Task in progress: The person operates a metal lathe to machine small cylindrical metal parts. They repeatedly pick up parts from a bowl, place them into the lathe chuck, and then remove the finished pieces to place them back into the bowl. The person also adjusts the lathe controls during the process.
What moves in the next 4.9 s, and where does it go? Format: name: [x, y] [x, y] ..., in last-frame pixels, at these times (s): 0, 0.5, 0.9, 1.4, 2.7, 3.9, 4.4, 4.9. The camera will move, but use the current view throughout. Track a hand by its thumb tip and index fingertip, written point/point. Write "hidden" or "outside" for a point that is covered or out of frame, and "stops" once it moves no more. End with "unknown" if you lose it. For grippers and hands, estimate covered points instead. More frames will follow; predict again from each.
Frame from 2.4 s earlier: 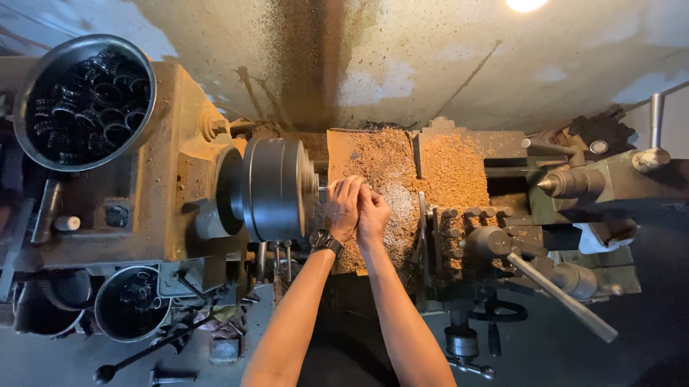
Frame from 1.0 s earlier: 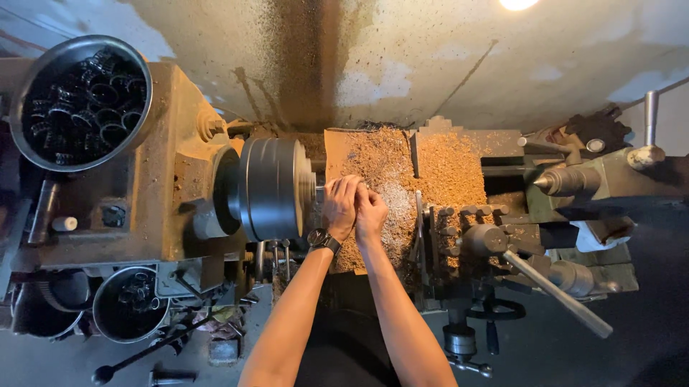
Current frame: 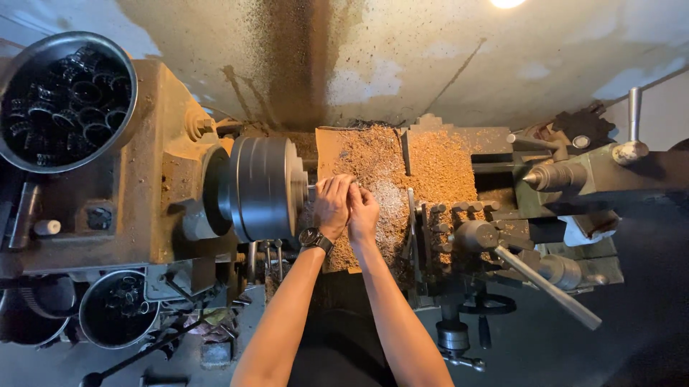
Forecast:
left hand: [352, 187]/[352, 176] [351, 188]/[350, 176] [351, 189]/[352, 178] [350, 189]/[351, 178] [350, 186]/[351, 176] [351, 187]/[351, 173] [348, 188]/[349, 172] [349, 248]/[348, 238]
right hand: [356, 185]/[350, 185] [354, 186]/[349, 185] [355, 184]/[350, 188] [355, 186]/[350, 186] [354, 183]/[348, 188] [356, 183]/[350, 186] [355, 181]/[348, 189] [363, 240]/[371, 225]

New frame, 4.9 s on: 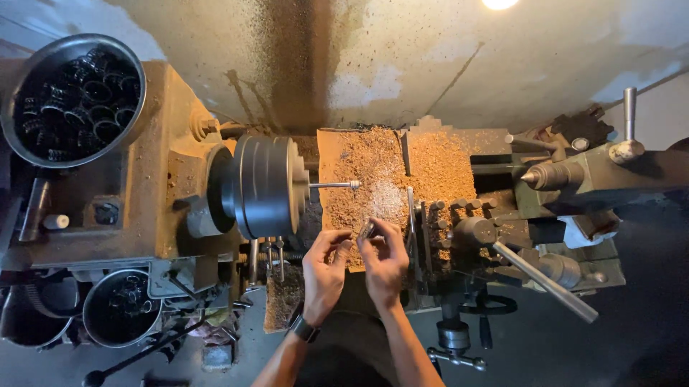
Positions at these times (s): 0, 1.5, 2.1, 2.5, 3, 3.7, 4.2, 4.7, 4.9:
small metal ring: [367, 230] [352, 189] [350, 188] [352, 185] [353, 184] hidden hidden hidden hidden
left hand: [350, 242]/[349, 232] [353, 201]/[346, 174] [347, 189]/[351, 172] stops
right hand: [363, 234]/[371, 220] [360, 188]/[353, 186] [355, 187]/[352, 183] [355, 186]/[353, 182] [356, 183]/[351, 182] stops

